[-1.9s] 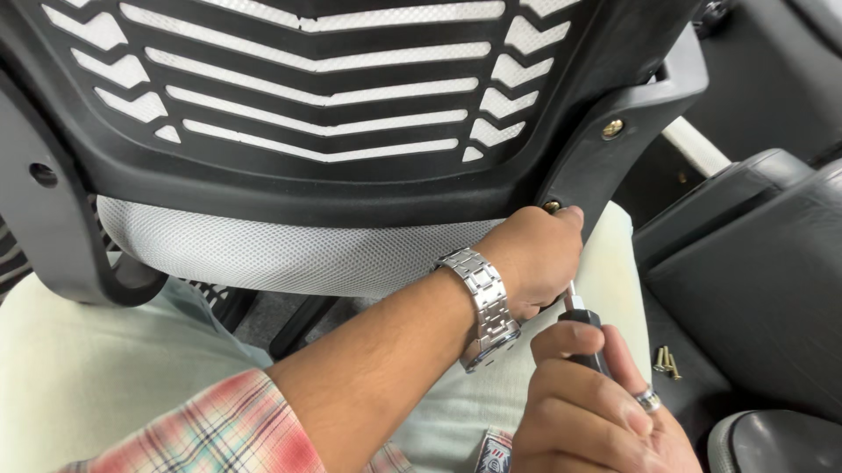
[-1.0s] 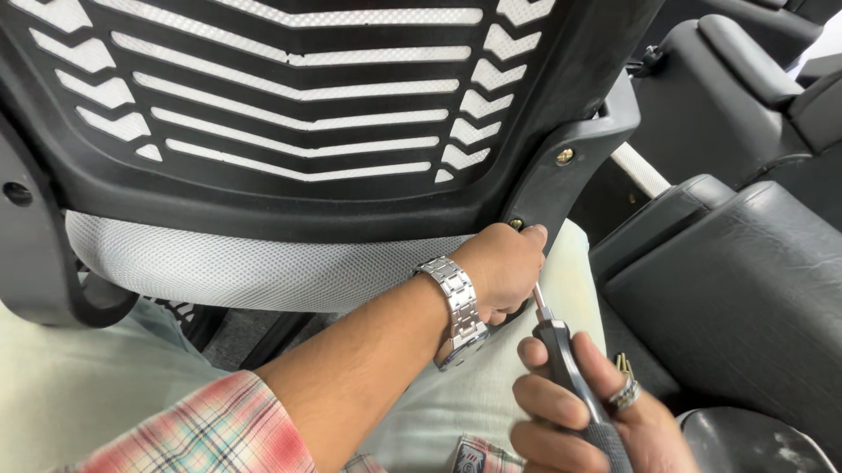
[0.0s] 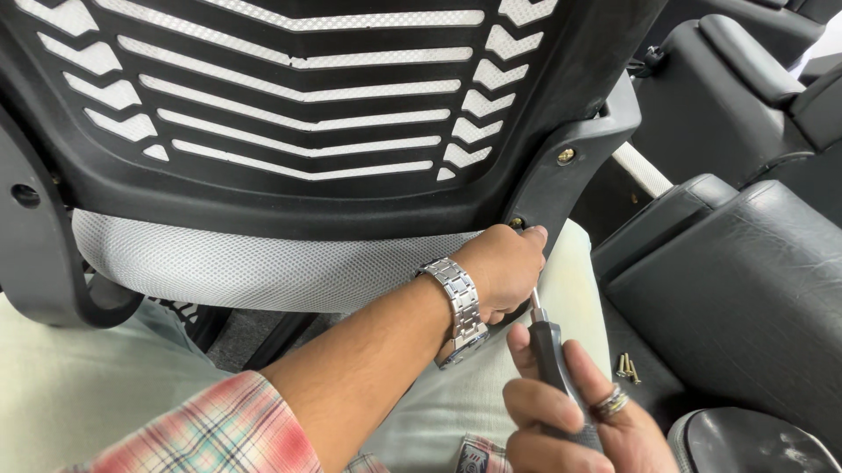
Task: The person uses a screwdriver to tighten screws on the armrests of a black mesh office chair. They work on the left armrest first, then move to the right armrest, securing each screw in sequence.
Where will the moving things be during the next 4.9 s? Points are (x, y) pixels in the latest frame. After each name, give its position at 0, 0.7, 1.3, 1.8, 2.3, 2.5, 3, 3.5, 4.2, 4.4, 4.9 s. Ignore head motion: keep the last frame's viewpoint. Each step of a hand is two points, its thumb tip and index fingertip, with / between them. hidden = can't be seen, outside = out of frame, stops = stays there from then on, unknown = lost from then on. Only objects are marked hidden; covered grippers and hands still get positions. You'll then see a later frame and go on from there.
right hand: (577, 347)/(520, 338) (579, 337)/(504, 329) (548, 346)/(505, 365) (576, 338)/(520, 326) (529, 344)/(515, 378) (560, 331)/(504, 346) (567, 321)/(523, 352) (554, 339)/(524, 367) (528, 346)/(517, 381) (533, 344)/(509, 377) (541, 358)/(538, 386)

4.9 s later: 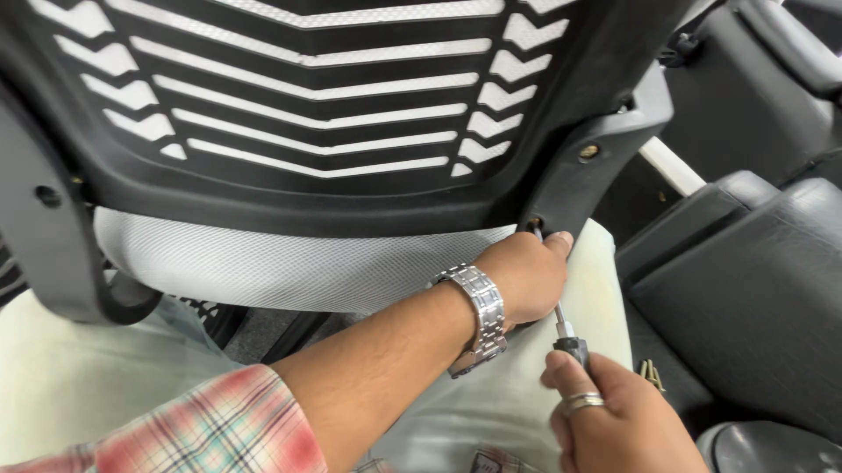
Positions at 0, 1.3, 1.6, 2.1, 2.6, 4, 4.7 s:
left hand: (572, 232)/(556, 287) (568, 237)/(555, 288) (573, 236)/(559, 284) (576, 239)/(563, 287) (575, 236)/(561, 282) (573, 249)/(559, 282) (575, 246)/(561, 278)
right hand: (558, 365)/(554, 394) (596, 368)/(536, 347) (592, 362)/(532, 345) (552, 372)/(546, 388) (589, 343)/(528, 350) (551, 374)/(538, 376) (562, 374)/(550, 367)

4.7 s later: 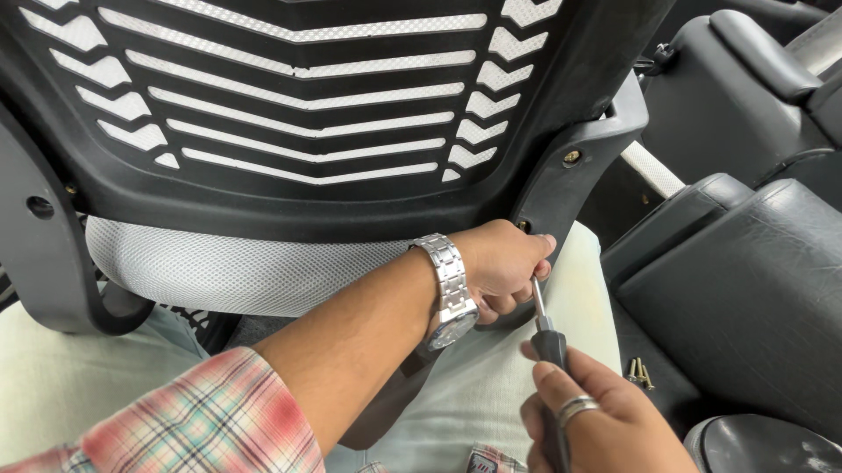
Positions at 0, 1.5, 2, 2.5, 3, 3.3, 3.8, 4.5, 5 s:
right hand: (547, 367)/(536, 362) (549, 366)/(536, 379) (579, 336)/(533, 343) (581, 337)/(538, 341) (542, 362)/(539, 380) (582, 355)/(512, 341) (544, 373)/(535, 378) (558, 352)/(529, 373) (566, 363)/(523, 371)

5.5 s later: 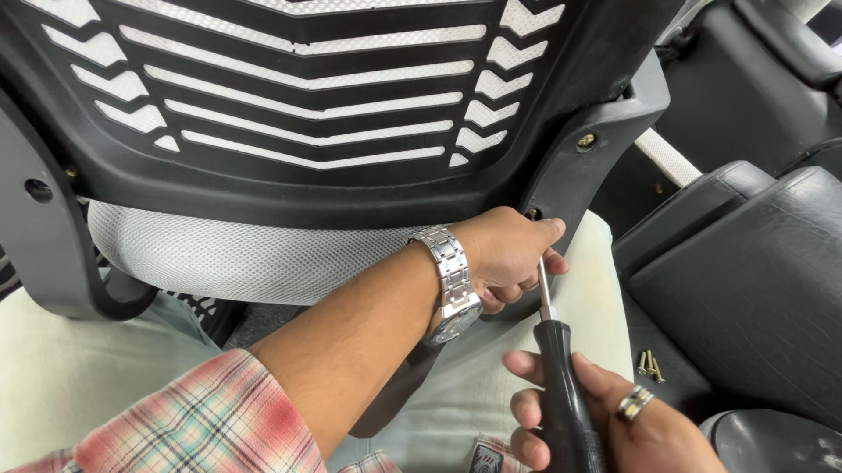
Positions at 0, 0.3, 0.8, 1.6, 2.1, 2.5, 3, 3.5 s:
left hand: (561, 226)/(559, 274) (563, 225)/(560, 278) (560, 223)/(562, 274) (558, 226)/(556, 273) (558, 223)/(557, 270) (562, 221)/(556, 264) (559, 222)/(556, 265) (560, 224)/(531, 291)
right hand: (578, 355)/(510, 360) (564, 360)/(545, 364) (587, 353)/(557, 363) (574, 345)/(543, 359) (566, 342)/(545, 361) (580, 322)/(532, 340) (587, 341)/(538, 354) (558, 350)/(549, 356)

